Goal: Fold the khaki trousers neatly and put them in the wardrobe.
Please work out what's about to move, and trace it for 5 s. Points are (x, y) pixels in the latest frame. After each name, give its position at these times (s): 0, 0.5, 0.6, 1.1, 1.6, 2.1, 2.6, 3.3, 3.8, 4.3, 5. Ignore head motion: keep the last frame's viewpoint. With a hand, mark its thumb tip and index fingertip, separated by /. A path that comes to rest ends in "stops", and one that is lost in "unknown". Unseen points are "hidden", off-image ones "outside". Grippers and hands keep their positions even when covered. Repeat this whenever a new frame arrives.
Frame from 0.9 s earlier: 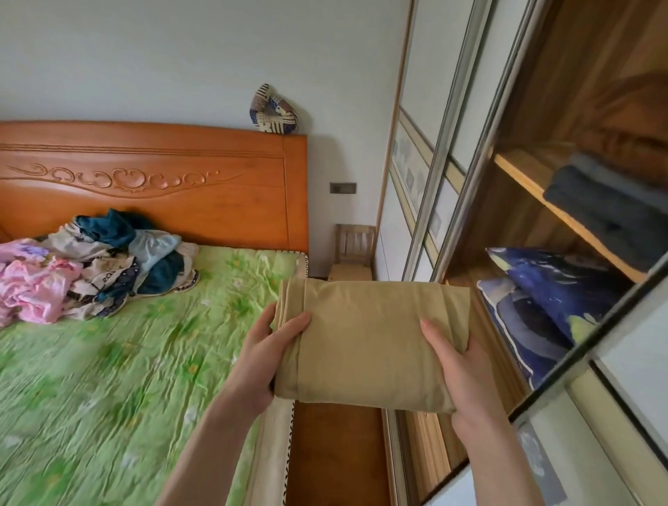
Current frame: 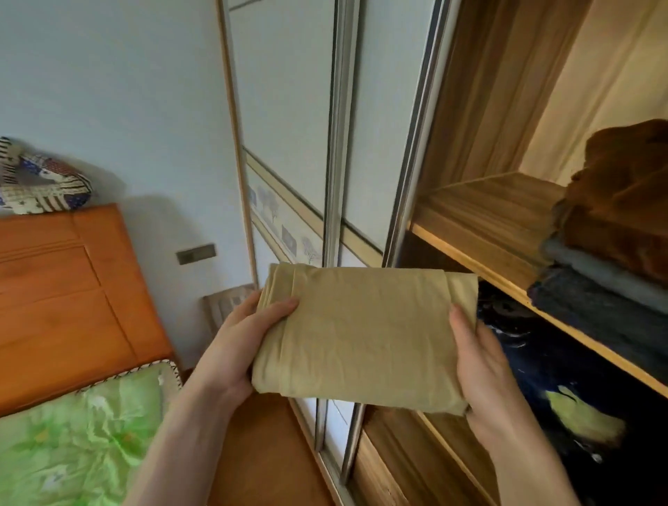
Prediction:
folded khaki trousers: (365, 336) (360, 268) (369, 261) (438, 174) outside outside outside outside (631, 76) stops
white sliding wardrobe door: (381, 172) (381, 172) (381, 172) (381, 172) (381, 172) (381, 172) (381, 172) (381, 172) (381, 172) (429, 88) (455, 100)
left hand: (295, 301)/(295, 289) (314, 229)/(325, 227) (321, 220)/(335, 215) (372, 134)/(395, 138) (596, 48)/(583, 66) outside outside outside (408, 67)/(423, 31) (399, 113)/(403, 64) (427, 126)/(431, 74)
right hand: (462, 302)/(451, 294) (437, 253)/(441, 264) (446, 252)/(461, 261) (598, 144)/(591, 161) outside outside outside outside (432, 92)/(477, 22) (414, 115)/(428, 53) (497, 128)/(525, 55)

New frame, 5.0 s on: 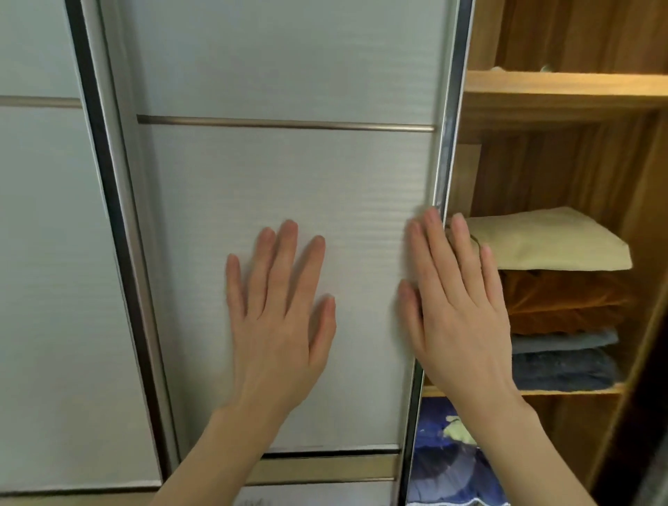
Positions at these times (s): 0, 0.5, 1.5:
white sliding wardrobe door: (292, 245) (340, 242) (481, 262)
left hand: (320, 291)/(306, 238) (357, 295)/(345, 245) (499, 310)/(491, 259)
right hand: (414, 280)/(426, 223) (390, 308)/(421, 248) (545, 308)/(579, 254)

